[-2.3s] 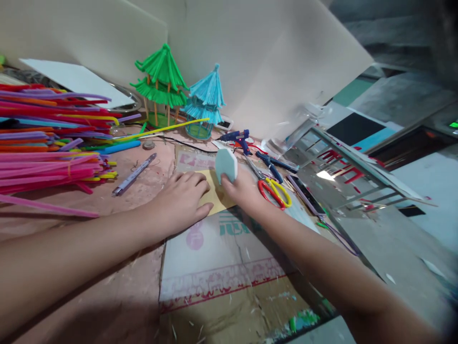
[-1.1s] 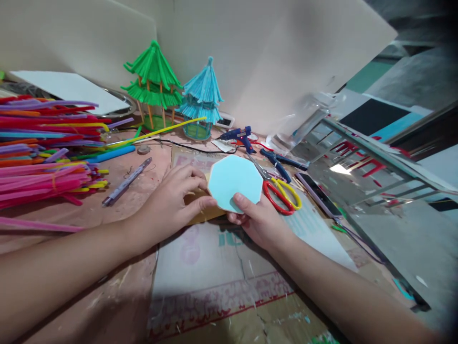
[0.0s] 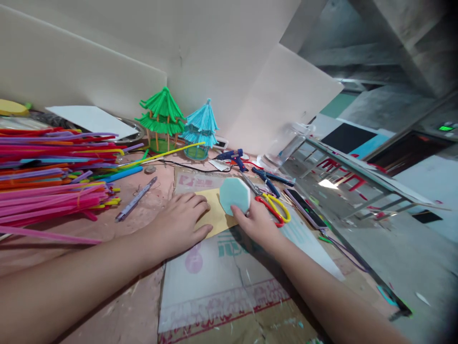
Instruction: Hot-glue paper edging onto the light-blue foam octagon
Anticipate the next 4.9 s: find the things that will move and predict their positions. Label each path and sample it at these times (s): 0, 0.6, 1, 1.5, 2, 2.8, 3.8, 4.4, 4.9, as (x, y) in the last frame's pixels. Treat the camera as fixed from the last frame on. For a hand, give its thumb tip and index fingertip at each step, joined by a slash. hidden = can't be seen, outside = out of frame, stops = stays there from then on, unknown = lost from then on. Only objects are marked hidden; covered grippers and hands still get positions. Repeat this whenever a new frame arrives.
light-blue foam octagon: (235, 196) (244, 179) (252, 177) (232, 196) (229, 191) (225, 194) (228, 199) (230, 198) (229, 202)
yellow paper sheet: (213, 212) (216, 210) (214, 211) (214, 212) (214, 212) (213, 214) (205, 225) stops
left hand: (212, 224)/(209, 212) (211, 223)/(208, 210) (211, 226)/(209, 213) (212, 224)/(209, 210) (211, 224)/(210, 209) (212, 226)/(213, 211) (216, 210)/(216, 213) (219, 215)/(215, 215) (206, 192)/(205, 203)
right hand: (232, 207)/(235, 209) (250, 186)/(238, 187) (261, 185)/(247, 184) (232, 208)/(239, 214) (229, 200)/(228, 194) (224, 207)/(222, 201) (234, 206)/(231, 226) (227, 215)/(226, 224) (229, 217)/(229, 224)

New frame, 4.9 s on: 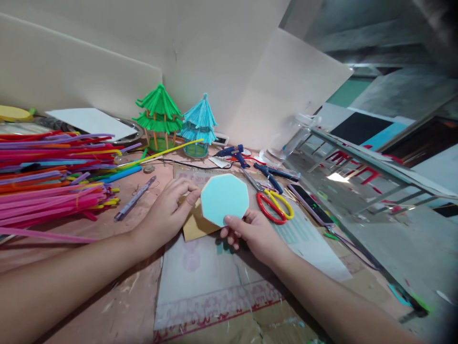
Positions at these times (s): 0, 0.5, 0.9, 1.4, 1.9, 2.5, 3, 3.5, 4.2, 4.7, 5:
light-blue foam octagon: (225, 200) (223, 197) (225, 196) (233, 201) (225, 196) (233, 191) (226, 203) (218, 193) (221, 192) (238, 196) (232, 200)
yellow paper sheet: (199, 222) (199, 222) (199, 222) (208, 217) (207, 219) (212, 216) (208, 219) (207, 217) (209, 217) (210, 217) (207, 224)
left hand: (200, 191)/(200, 202) (208, 202)/(197, 214) (208, 202)/(199, 215) (207, 213)/(208, 211) (205, 223)/(201, 214) (206, 222)/(203, 213) (206, 223)/(202, 217) (206, 222)/(201, 218) (206, 221)/(202, 216) (206, 207)/(209, 207) (209, 208)/(213, 213)
right hand: (224, 215)/(226, 222) (234, 205)/(228, 222) (238, 205)/(234, 218) (235, 208)/(237, 210) (218, 197)/(221, 198) (230, 194)/(228, 188) (219, 205)/(221, 207) (219, 202)/(220, 201) (221, 200)/(222, 200) (238, 196)/(236, 207) (234, 204)/(229, 215)

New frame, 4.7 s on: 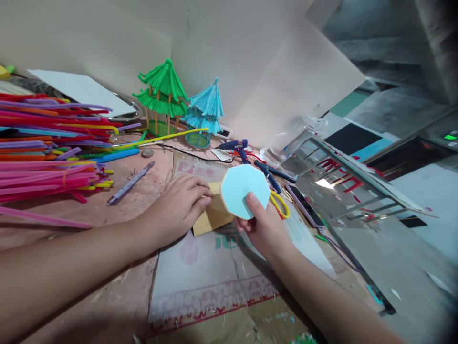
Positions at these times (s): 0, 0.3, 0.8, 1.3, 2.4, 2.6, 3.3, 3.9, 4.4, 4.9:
light-blue foam octagon: (245, 191) (238, 195) (235, 197) (232, 192) (230, 205) (228, 207) (234, 209) (242, 195) (235, 190) (232, 187)
yellow paper sheet: (213, 210) (210, 217) (212, 207) (212, 209) (203, 210) (203, 210) (203, 210) (211, 203) (214, 206) (212, 207)
left hand: (209, 199)/(211, 200) (215, 201)/(217, 207) (209, 219)/(208, 207) (209, 220)/(208, 210) (214, 194)/(210, 195) (213, 198)/(223, 181) (224, 215)/(230, 210) (222, 211)/(223, 219) (209, 217)/(208, 201) (209, 217)/(207, 201)
right hand: (246, 191)/(241, 203) (240, 199)/(232, 210) (229, 203)/(230, 207) (226, 196)/(230, 201) (230, 218)/(226, 215) (228, 223)/(223, 220) (228, 220)/(225, 217) (250, 198)/(254, 175) (230, 191)/(229, 188) (228, 197)/(227, 192)

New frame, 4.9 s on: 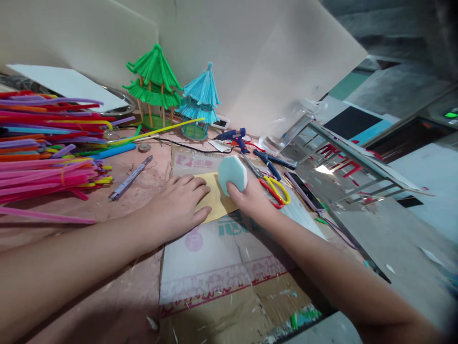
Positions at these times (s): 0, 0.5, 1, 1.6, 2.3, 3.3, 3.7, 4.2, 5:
light-blue foam octagon: (233, 177) (231, 170) (252, 177) (233, 183) (239, 183) (230, 172) (240, 181) (232, 184) (239, 185)
yellow paper sheet: (214, 198) (216, 196) (218, 198) (214, 207) (219, 203) (217, 202) (220, 205) (219, 210) (220, 204)
left hand: (211, 207)/(209, 192) (210, 207)/(210, 193) (213, 204)/(210, 193) (217, 186)/(209, 197) (211, 209)/(211, 197) (212, 209)/(212, 201) (217, 199)/(214, 196) (218, 185)/(209, 201) (214, 214)/(213, 200)
right hand: (229, 186)/(228, 182) (228, 180)/(227, 177) (256, 174)/(258, 185) (248, 184)/(238, 201) (237, 194)/(238, 182) (227, 190)/(232, 191) (243, 189)/(252, 208) (252, 178)/(245, 197) (235, 194)/(236, 180)

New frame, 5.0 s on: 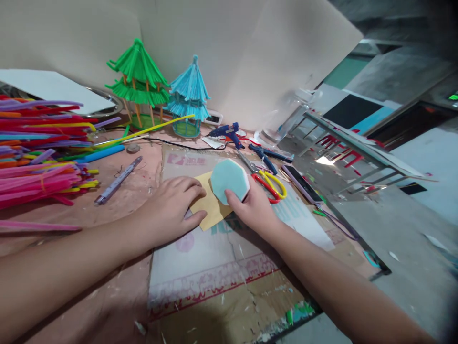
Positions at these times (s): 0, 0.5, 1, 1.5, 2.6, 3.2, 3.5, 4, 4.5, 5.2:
light-blue foam octagon: (230, 182) (222, 177) (218, 171) (223, 163) (221, 182) (225, 180) (226, 179) (227, 184) (241, 179) (224, 173)
left hand: (205, 213)/(204, 198) (205, 213)/(205, 202) (205, 212)/(204, 203) (204, 212)/(205, 201) (202, 186)/(194, 199) (204, 214)/(206, 203) (206, 214)/(206, 203) (205, 213)/(208, 203) (203, 214)/(210, 200) (207, 216)/(208, 204)
right hand: (225, 191)/(226, 177) (216, 193)/(216, 195) (216, 190)/(219, 195) (213, 173)/(223, 181) (227, 182)/(233, 198) (219, 194)/(216, 187) (221, 185)/(224, 180) (220, 200)/(222, 200) (236, 187)/(238, 188) (224, 185)/(220, 173)

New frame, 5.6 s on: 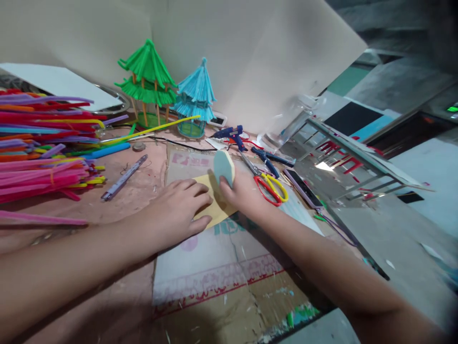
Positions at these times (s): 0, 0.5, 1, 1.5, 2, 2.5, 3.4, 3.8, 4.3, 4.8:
light-blue foam octagon: (224, 169) (236, 164) (230, 178) (228, 178) (225, 175) (244, 169) (232, 184) (231, 191) (231, 192) (233, 174)
yellow paper sheet: (215, 201) (219, 202) (210, 209) (210, 209) (210, 209) (219, 201) (213, 208) (213, 208) (214, 208) (208, 210)
left hand: (212, 216)/(210, 207) (211, 217)/(212, 205) (209, 188)/(211, 195) (214, 197)/(206, 199) (206, 180)/(204, 187) (212, 211)/(217, 195) (211, 214)/(213, 199) (212, 214)/(211, 204) (211, 214)/(211, 205) (208, 188)/(212, 192)
right hand: (223, 182)/(222, 170) (228, 168)/(229, 173) (233, 180)/(231, 193) (225, 190)/(223, 200) (236, 181)/(236, 186) (235, 180)/(238, 189) (226, 195)/(224, 193) (224, 197)/(222, 197) (226, 202)/(223, 200) (231, 185)/(233, 201)

